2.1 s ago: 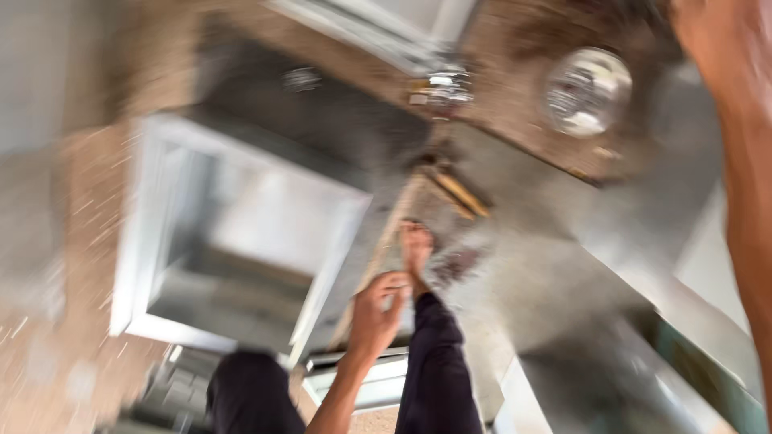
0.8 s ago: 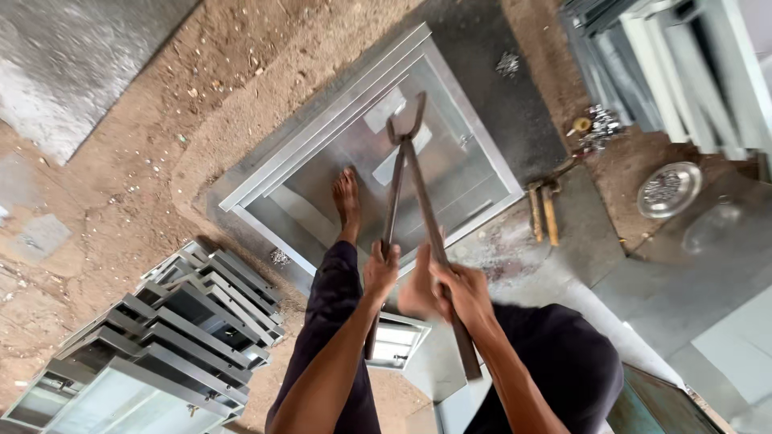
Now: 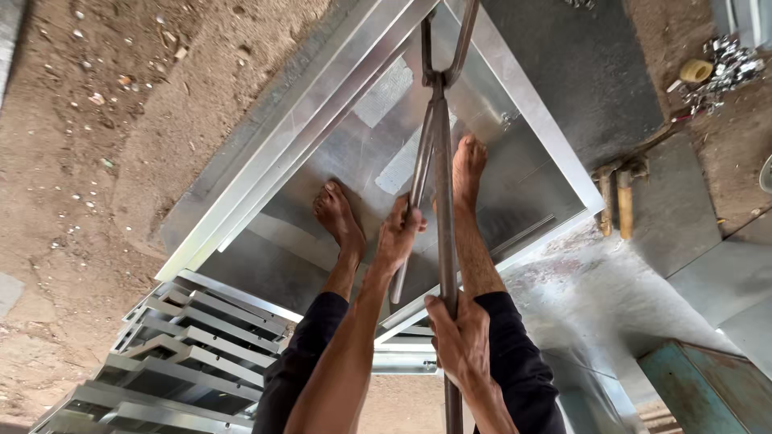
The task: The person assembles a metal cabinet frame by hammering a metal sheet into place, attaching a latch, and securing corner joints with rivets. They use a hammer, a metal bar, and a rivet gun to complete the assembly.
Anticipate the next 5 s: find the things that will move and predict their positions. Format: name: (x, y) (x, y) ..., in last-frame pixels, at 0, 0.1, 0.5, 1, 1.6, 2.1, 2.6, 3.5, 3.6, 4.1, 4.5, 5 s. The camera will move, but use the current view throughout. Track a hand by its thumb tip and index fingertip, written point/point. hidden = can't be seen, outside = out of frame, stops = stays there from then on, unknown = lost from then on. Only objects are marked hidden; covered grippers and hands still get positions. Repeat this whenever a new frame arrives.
long-handled steel punch tongs: (434, 169) (435, 167) (431, 163) (430, 156) (413, 148) (453, 200) (342, 231) (314, 169) (316, 170) (320, 183) (321, 182) (344, 220)
left hand: (422, 203)/(419, 187) (421, 199)/(423, 193) (403, 213)/(429, 213) (425, 228)/(418, 210) (404, 211)/(396, 199) (445, 235)/(453, 238) (371, 239)/(380, 226) (346, 215)/(366, 155) (342, 219)/(357, 166) (362, 196)/(356, 192) (372, 192)/(364, 188) (382, 200)/(389, 182)
right hand: (431, 300)/(441, 325) (428, 295)/(439, 320) (415, 279)/(417, 288) (442, 151)/(470, 137) (436, 175)/(459, 130) (467, 339)/(484, 354) (443, 297)/(454, 283) (433, 197)/(446, 194) (433, 189)/(443, 181) (371, 178)/(349, 143) (352, 163)/(351, 143) (405, 262)/(410, 257)

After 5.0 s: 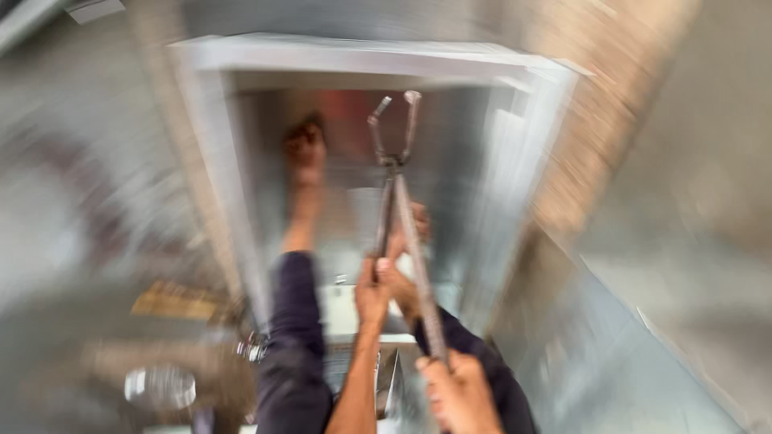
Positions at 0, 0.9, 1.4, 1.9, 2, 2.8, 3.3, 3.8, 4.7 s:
long-handled steel punch tongs: (402, 229) (344, 155) (350, 143) (354, 152) (359, 154) (344, 153) (333, 153) (404, 215) (310, 248)
left hand: (387, 257)/(378, 245) (382, 192)/(383, 196) (383, 181)/(380, 200) (356, 189)/(375, 173) (355, 194)/(384, 175) (367, 204)/(360, 201) (365, 207)/(354, 196) (447, 224)/(457, 218) (330, 261)/(317, 215)
right hand: (413, 351)/(422, 366) (385, 264)/(393, 233) (397, 250)/(405, 245) (396, 255)/(406, 245) (405, 253)/(414, 247) (401, 206)/(403, 184) (384, 194)/(385, 181) (439, 293)/(458, 298) (363, 228)/(370, 216)

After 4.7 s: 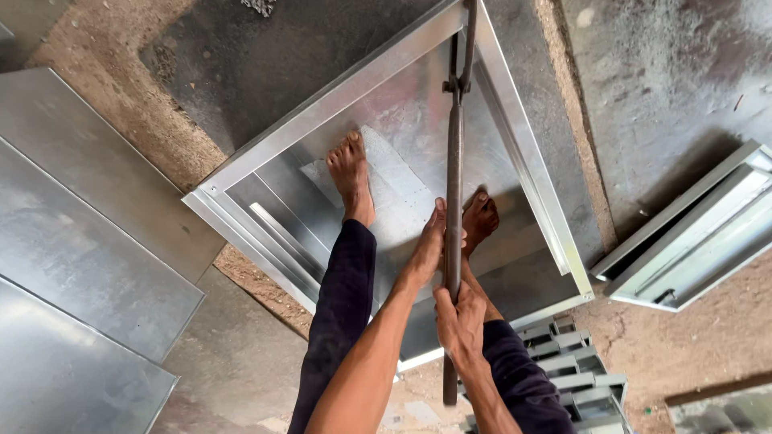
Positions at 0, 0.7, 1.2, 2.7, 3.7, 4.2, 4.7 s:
long-handled steel punch tongs: (455, 181) (432, 173) (446, 175) (458, 166) (626, 134) outside outside
left hand: (437, 202)/(463, 217) (441, 229)/(437, 213) (422, 204)/(440, 213) (461, 226)/(455, 220) (550, 254)/(545, 237) outside outside
right hand: (441, 283)/(443, 298) (416, 278)/(427, 273) (430, 286)/(436, 288) (435, 259)/(447, 247) (556, 313)/(624, 289) outside outside

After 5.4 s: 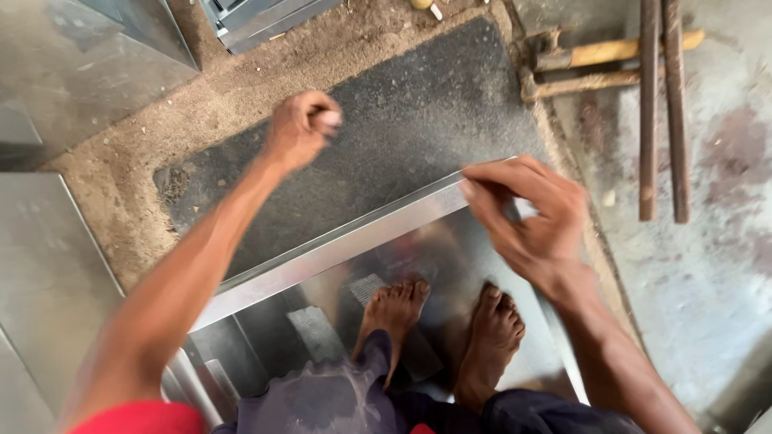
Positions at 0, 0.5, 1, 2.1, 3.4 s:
small silver rivet: hidden (436, 226) hidden (504, 172) (504, 172)
left hand: (337, 130)/(344, 118) (442, 209)/(444, 204) (505, 215)/(506, 204) (496, 201)/(514, 168) (507, 196)/(518, 153)
right hand: (472, 191)/(472, 178) (443, 228)/(436, 219) (509, 172)/(483, 158) (504, 195)/(484, 178) (627, 250)/(645, 235)

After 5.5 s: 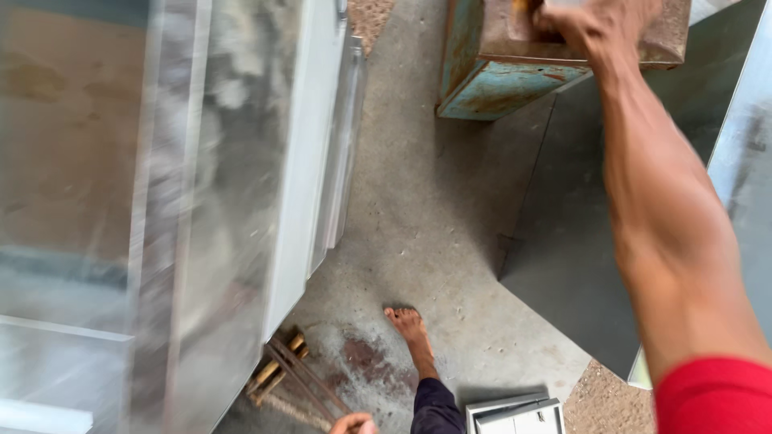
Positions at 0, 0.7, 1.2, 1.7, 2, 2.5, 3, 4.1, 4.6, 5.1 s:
hammer with worn brown wooden handle: (275, 380) (275, 380) (275, 380) (275, 380) (275, 380) (259, 404) outside outside outside outside
left hand: (385, 401)/(366, 394) outside outside outside outside outside outside outside stops
right hand: (540, 46)/outside outside outside outside (275, 391)/(260, 384) (264, 407)/(256, 404) outside outside outside outside

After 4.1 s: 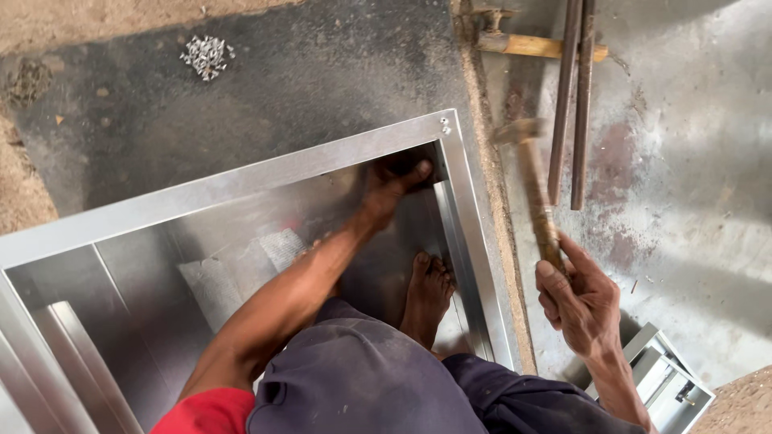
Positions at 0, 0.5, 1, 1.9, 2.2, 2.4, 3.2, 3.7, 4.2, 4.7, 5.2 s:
hammer with worn brown wooden handle: (540, 211) (523, 195) (709, 260) (536, 160) (479, 160) (473, 149) (473, 149) (473, 149) (473, 149) (473, 149) (470, 156)
dark rectangular metal block: (410, 169) (419, 166) (417, 167) (413, 164) (397, 197) (389, 209) (389, 209) (389, 209) (389, 209) (387, 208) (400, 172)
small silver rivet: hidden hidden hidden hidden hidden hidden (374, 202) (403, 171) (432, 141) (437, 133) (437, 133)
left hand: (435, 158)/(432, 151) (428, 151)/(429, 145) (426, 151)/(426, 143) (422, 168)/(428, 149) (403, 208)/(393, 156) (387, 171)/(379, 147) (374, 207)/(379, 190) (421, 136)/(433, 109) (419, 140)/(424, 120) (385, 229)/(369, 178) (417, 195)/(399, 159)
right hand: (546, 269)/(555, 232) (544, 257)/(533, 245) (654, 292)/(625, 257) (544, 209)/(548, 231) (503, 182)/(500, 176) (465, 250)/(452, 245) (374, 199)/(364, 196) (419, 165)/(406, 157) (421, 166)/(421, 178) (393, 257)/(385, 254) (475, 183)/(488, 184)

